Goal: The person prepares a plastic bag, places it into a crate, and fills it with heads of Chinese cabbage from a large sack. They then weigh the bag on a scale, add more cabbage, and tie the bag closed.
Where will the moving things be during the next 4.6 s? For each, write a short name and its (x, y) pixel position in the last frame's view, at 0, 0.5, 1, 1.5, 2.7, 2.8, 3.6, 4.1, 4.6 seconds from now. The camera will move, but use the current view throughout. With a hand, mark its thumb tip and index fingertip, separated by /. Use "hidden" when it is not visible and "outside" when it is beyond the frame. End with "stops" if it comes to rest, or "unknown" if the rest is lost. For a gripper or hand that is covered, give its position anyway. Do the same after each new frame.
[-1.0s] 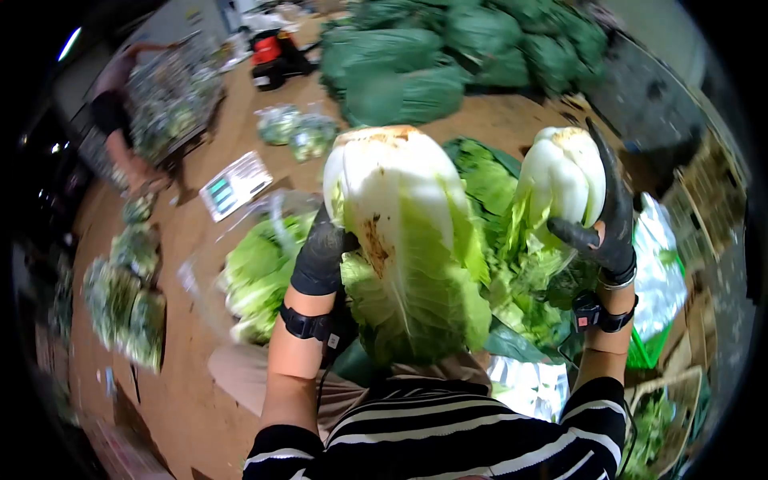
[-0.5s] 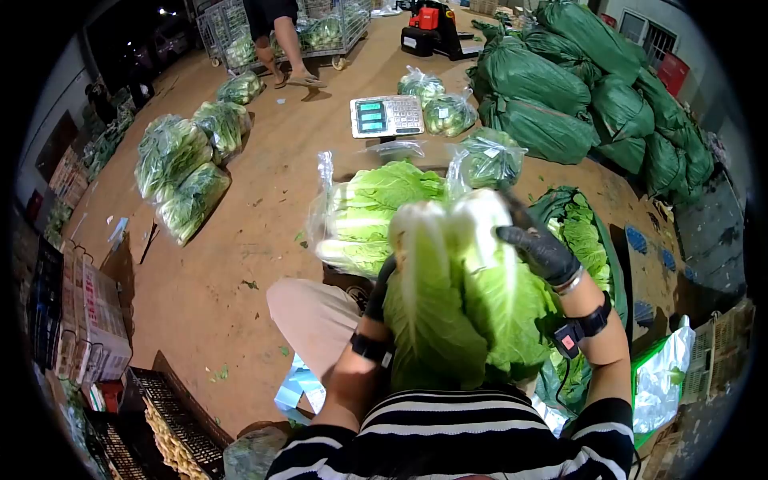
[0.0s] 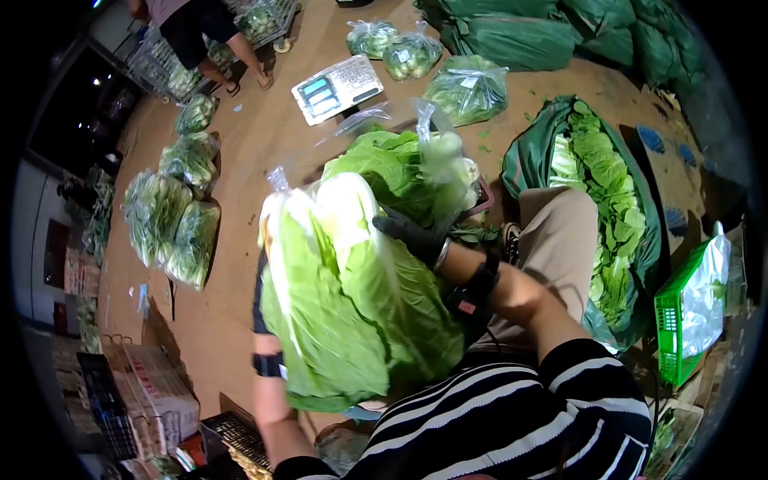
large Chinese cabbage with brown-marked stem: (314, 306) (399, 156) (391, 163) (385, 152) (365, 130) stops
Chinese cabbage with white stem: (386, 278) (398, 223) (408, 177) stops
clear plastic bag of cabbages: (396, 174) (396, 174) (400, 142) (377, 175) (364, 165) (364, 169) (360, 175) (332, 162) (304, 107)
left hand: (281, 248)/(293, 231) (432, 110)/(424, 108) (409, 126)/(403, 115) (412, 136)/(400, 123) (315, 186)/(306, 176) (327, 195)/(315, 185) (324, 194)/(317, 196) (215, 205)/(229, 201) (162, 91)/(185, 83)
right hand: (377, 219)/(357, 211) (442, 158)/(440, 155) (459, 150)/(472, 155) (457, 96)/(449, 100) (447, 112)/(438, 109) (448, 114)/(444, 106) (446, 95)/(432, 106) (461, 75)/(434, 81) outside

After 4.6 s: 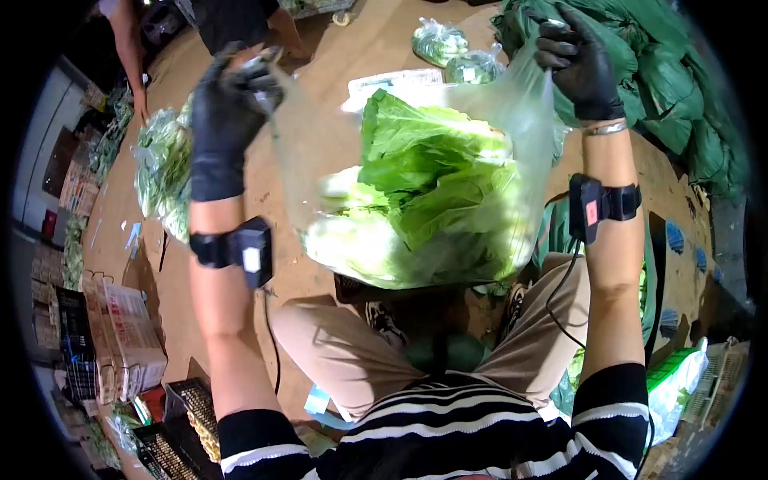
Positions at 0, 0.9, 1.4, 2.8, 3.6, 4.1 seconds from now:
clear plastic bag of cabbages: (414, 198) (409, 220) (415, 239) (413, 232) (423, 226) (423, 226)
left hand: (203, 67)/(238, 64) (314, 176)/(313, 148) (415, 204)/(407, 203) (406, 188)/(406, 168) (376, 164)/(357, 140) (249, 400)/(252, 400)
right hand: (571, 18)/(549, 21) (485, 154)/(478, 138) (410, 211)/(404, 199) (415, 186)/(406, 178) (425, 283)/(426, 269) (460, 243)/(455, 228)

